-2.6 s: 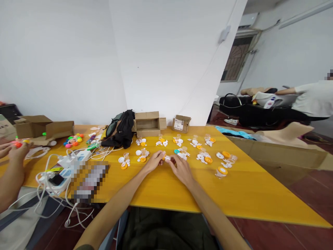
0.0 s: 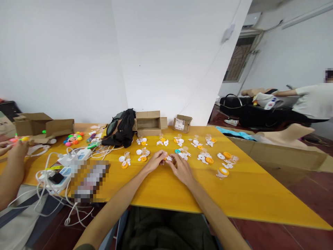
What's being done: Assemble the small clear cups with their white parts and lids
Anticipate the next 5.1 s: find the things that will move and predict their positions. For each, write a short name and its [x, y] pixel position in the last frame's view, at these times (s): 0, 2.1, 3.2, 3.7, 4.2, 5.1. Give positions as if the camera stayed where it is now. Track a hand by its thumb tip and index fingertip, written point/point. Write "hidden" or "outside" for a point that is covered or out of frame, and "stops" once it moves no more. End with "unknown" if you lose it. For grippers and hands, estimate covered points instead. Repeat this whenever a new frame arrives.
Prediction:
right hand: [168, 160]/[167, 158] [183, 211]/[170, 230] [168, 160]/[168, 158] [169, 159]/[170, 159] [169, 160]/[168, 157] [169, 157]/[170, 162]

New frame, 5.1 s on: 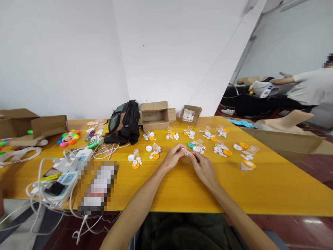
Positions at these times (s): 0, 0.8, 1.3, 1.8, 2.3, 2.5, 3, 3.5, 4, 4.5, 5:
right hand: [189, 152]/[185, 158] [189, 152]/[188, 160] [186, 154]/[186, 154] [185, 155]/[185, 153] [187, 152]/[186, 155] [188, 152]/[185, 155] [186, 154]/[184, 154] [186, 154]/[185, 155] [187, 153]/[185, 158] [189, 151]/[189, 164] [185, 156]/[184, 155]

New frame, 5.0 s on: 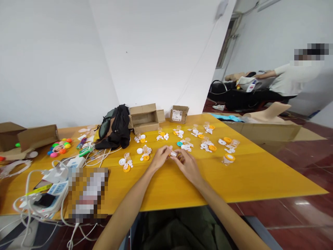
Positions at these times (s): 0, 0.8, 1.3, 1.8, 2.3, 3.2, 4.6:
left hand: [173, 146]/[170, 155] [174, 149]/[175, 151] [173, 148]/[171, 157] [174, 149]/[172, 156] [178, 156]/[176, 149] [176, 152]/[174, 151] [174, 150]/[172, 149]

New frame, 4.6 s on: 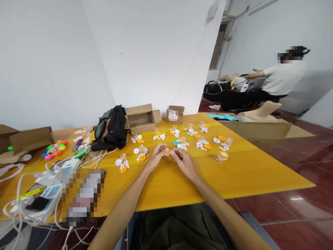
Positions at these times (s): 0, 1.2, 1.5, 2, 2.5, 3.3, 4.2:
clear cup with orange and white lid: [169, 152] [169, 152] [170, 154] [171, 155] [190, 163] [229, 162] [230, 162]
small white plastic parts: [145, 151] [145, 151] [145, 151] [145, 151] [145, 151] [145, 152] [159, 154]
left hand: [169, 150]/[168, 148] [170, 149]/[168, 155] [170, 149]/[167, 155] [172, 152]/[169, 154] [170, 153]/[169, 154] [140, 142]/[143, 146] [156, 141]/[158, 148]
right hand: [170, 152]/[168, 155] [169, 153]/[168, 156] [169, 154]/[167, 155] [167, 157]/[164, 150] [188, 165]/[188, 160] [217, 161]/[223, 152] [159, 156]/[154, 153]

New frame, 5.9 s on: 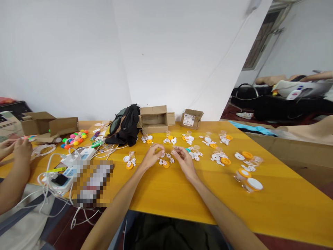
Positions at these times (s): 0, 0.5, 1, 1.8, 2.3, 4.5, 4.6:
left hand: [164, 152]/[165, 152] [165, 163]/[167, 162] [165, 156]/[166, 156] [163, 154]/[167, 154] [162, 153]/[167, 154] [166, 167]/[165, 162] [166, 165]/[165, 162]

